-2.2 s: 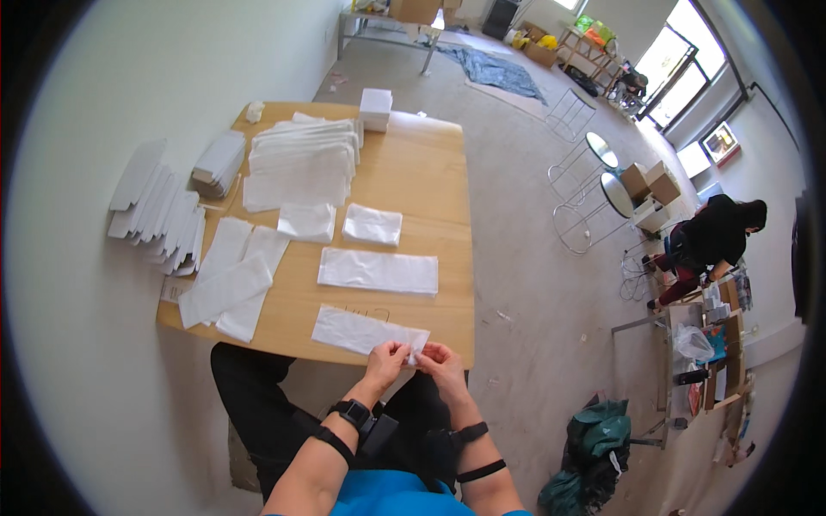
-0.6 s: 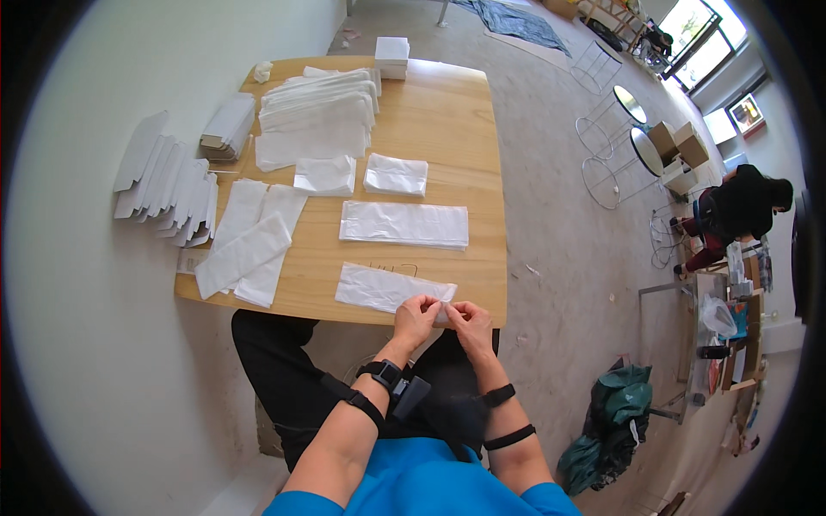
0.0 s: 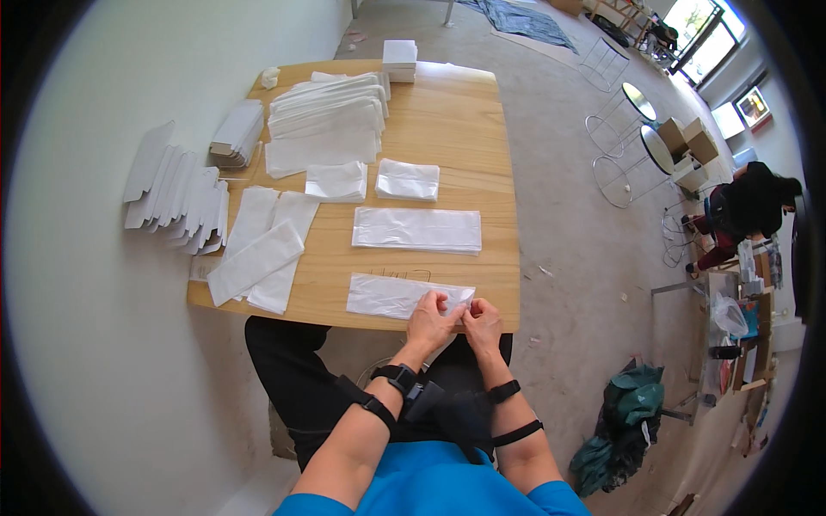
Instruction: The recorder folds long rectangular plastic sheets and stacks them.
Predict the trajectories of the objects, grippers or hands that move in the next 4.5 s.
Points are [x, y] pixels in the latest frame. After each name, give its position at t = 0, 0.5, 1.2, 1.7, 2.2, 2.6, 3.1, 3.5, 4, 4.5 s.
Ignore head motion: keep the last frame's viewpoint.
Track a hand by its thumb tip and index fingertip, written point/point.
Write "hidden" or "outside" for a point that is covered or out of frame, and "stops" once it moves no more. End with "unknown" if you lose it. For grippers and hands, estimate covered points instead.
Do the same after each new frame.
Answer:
long white plastic sheet: [408, 297] [406, 291] [333, 288] [339, 285] [348, 273] [342, 263] [351, 297] [353, 291] stops
long white plastic sheet: hidden [455, 304] [450, 298] [459, 300] [462, 301] [462, 296] [463, 299] [460, 295] [526, 295] [483, 321]
left hand: [460, 304]/[442, 297] [421, 292]/[420, 297] [278, 279]/[281, 281] [371, 305]/[372, 280] [376, 263]/[373, 261] [289, 243]/[285, 244] [378, 337]/[363, 293] [403, 332]/[395, 289] [467, 311]/[441, 271] [425, 322]/[424, 296]
right hand: [463, 305]/[467, 308] [477, 308]/[480, 312] [507, 300]/[510, 304] [465, 308]/[471, 295] [452, 315]/[462, 297] [392, 299]/[405, 276] [446, 305]/[454, 287] [488, 289]/[508, 275] [551, 303]/[551, 299] [542, 314]/[536, 302]

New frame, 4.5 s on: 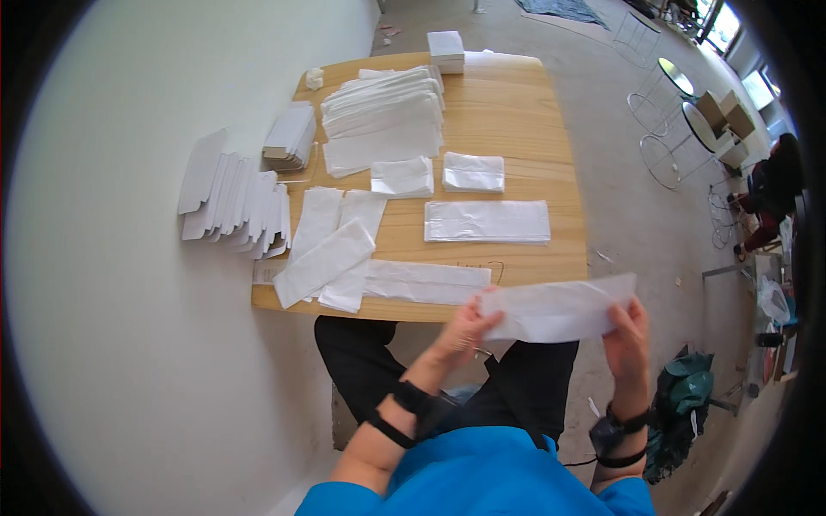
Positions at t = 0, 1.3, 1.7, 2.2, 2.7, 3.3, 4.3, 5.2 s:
long white plastic sheet: [426, 283] [447, 290] [452, 289] [454, 289] [453, 289] hidden [454, 289] [457, 287]
long white plastic sheet: [558, 311] [520, 288] stops
left hand: [501, 313]/[497, 287] [469, 331]/[445, 284] [453, 329]/[440, 279] [454, 338]/[454, 289] [455, 339]/[453, 289] unknown
right hand: [615, 303]/[608, 291] [508, 321]/[518, 279] [535, 321]/[544, 282] [475, 331]/[479, 290] [476, 334]/[477, 293] [470, 335]/[471, 293] [466, 319]/[475, 289] [464, 318]/[469, 290]

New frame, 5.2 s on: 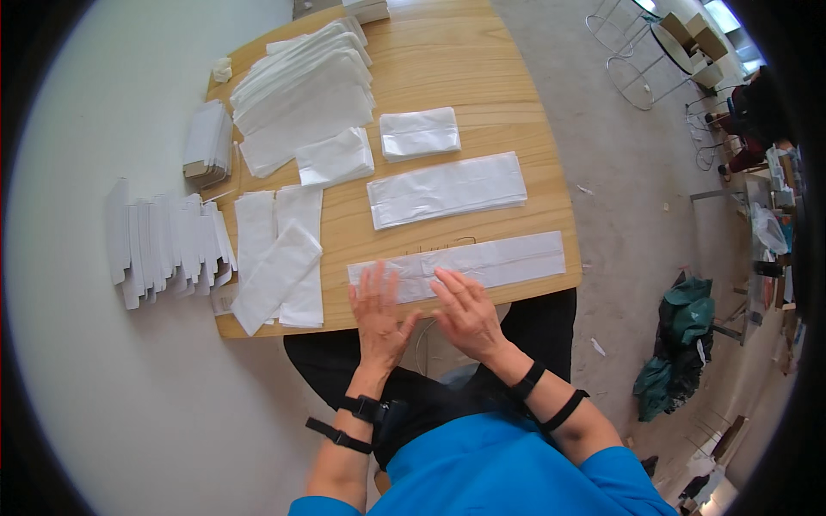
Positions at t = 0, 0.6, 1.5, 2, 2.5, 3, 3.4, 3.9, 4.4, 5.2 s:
long white plastic sheet: [423, 275] [422, 273] [449, 265] [453, 265] [454, 265] [451, 270] [453, 269] stops
left hand: [415, 309]/[387, 272] [362, 289]/[356, 296] [469, 290]/[469, 272] [468, 294]/[478, 262] [469, 294]/[477, 265] [423, 302]/[407, 257] [390, 264]/[413, 268] [460, 264]/[463, 265] [424, 247]/[437, 254] [439, 249]/[448, 261]
right hand: [439, 309]/[438, 278] [447, 266]/[444, 257] [485, 266]/[487, 271] [494, 261]/[496, 267] [500, 259]/[506, 257] [489, 245]/[488, 241] [486, 242]/[487, 239] [519, 258]/[519, 257] [501, 264]/[503, 265] [471, 272]/[480, 271]

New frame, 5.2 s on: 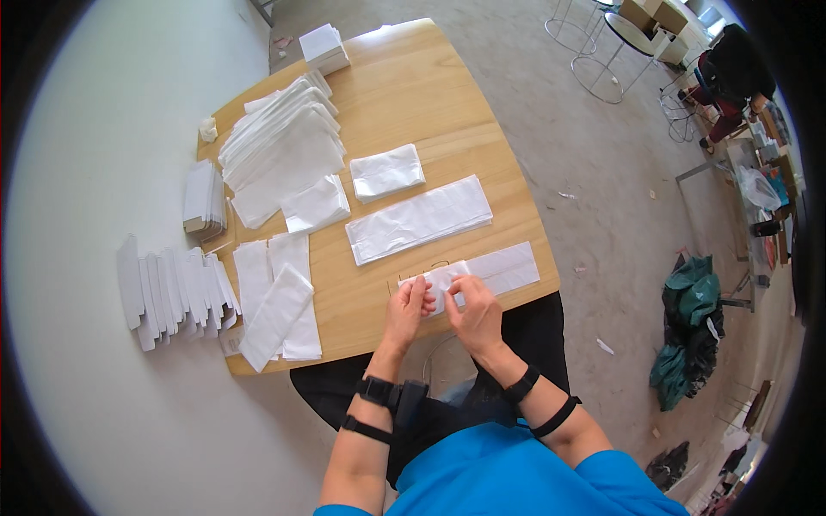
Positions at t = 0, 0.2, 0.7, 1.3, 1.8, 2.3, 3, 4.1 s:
long white plastic sheet: [435, 288] [433, 285] [405, 304] [411, 301] [437, 294] [438, 294] [437, 294] [441, 300]
long white plastic sheet: [471, 276] [471, 276] [471, 276] [474, 280] [471, 282] [474, 283] [472, 279] [513, 262]
left hand: [419, 276]/[430, 286] [409, 292]/[415, 293] [348, 312]/[355, 313] [376, 303]/[383, 299] [425, 305]/[424, 297] [442, 301]/[445, 282] [418, 325]/[400, 266] [385, 288]/[392, 281]
right hand: [448, 293]/[456, 292] [418, 312]/[424, 306] [445, 301]/[443, 291] [509, 285]/[509, 274] [523, 281]/[527, 270] [522, 271]/[533, 263] [472, 314]/[451, 262] [402, 235]/[407, 229]

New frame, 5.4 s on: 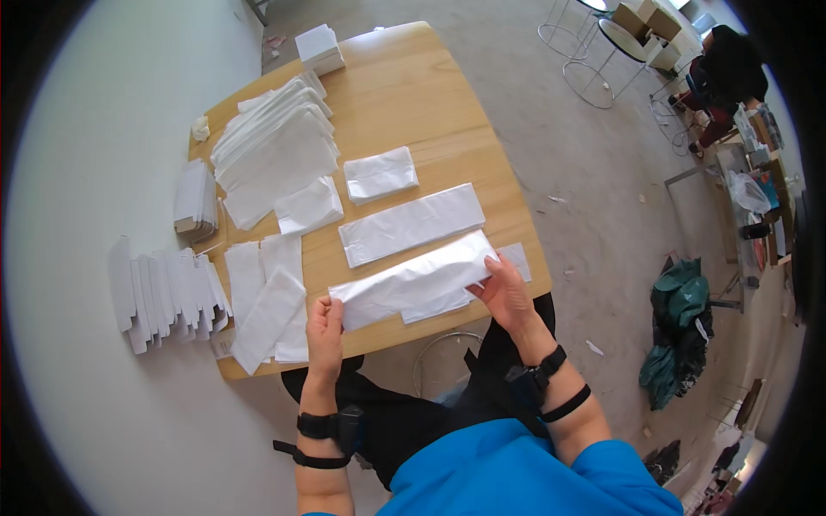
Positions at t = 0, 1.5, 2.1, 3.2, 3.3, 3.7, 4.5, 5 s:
long white plastic sheet: [413, 281] [400, 303] [403, 299] [396, 300] stops
left hand: [335, 301]/[342, 303] [332, 318]/[335, 322] [349, 314]/[342, 308] [450, 294]/[446, 297] [447, 293]/[444, 298] [441, 295]/[439, 300] [441, 297]/[438, 303] [428, 295]/[429, 302]
right hand: [489, 257]/[477, 250] [465, 285]/[474, 270] [464, 282]/[473, 268] [454, 299]/[461, 285] [453, 300]/[459, 285] [462, 296]/[466, 283] [464, 276]/[470, 263] [463, 276]/[458, 271]

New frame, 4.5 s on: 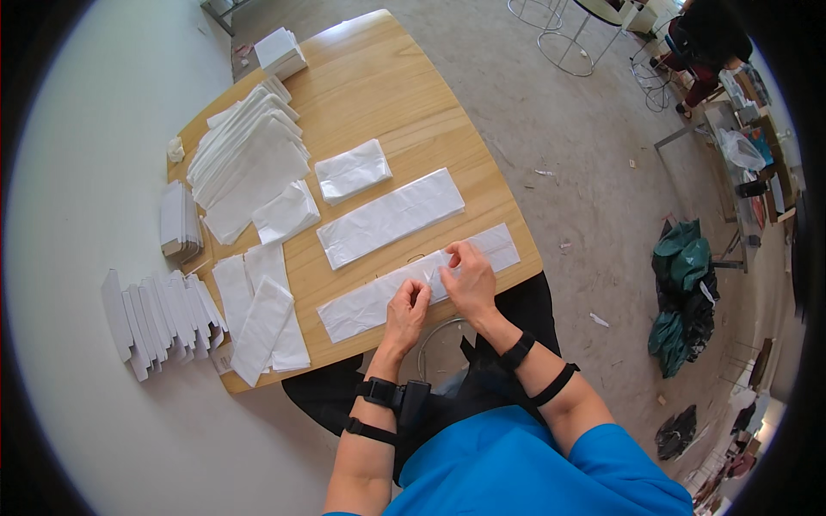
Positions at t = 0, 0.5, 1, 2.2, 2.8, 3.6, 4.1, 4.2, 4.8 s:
long white plastic sheet: [492, 248] [492, 248] [470, 258] [414, 280] [407, 287] [411, 282] [405, 287] stops
long white plastic sheet: [385, 297] [381, 297] [358, 309] [345, 313] stops
left hand: [428, 288]/[426, 294] [415, 287]/[417, 295] [339, 326]/[335, 316] [399, 281]/[385, 271] [405, 297]/[389, 297] [412, 287]/[398, 286] [387, 295]/[366, 292] stops
right hand: [449, 264]/[453, 250] [449, 264]/[443, 259] [475, 250]/[477, 245] [413, 299]/[414, 280] [463, 269]/[465, 268] [435, 281]/[434, 277] [458, 268]/[462, 268] [457, 264]/[461, 265] [450, 261]/[459, 264]

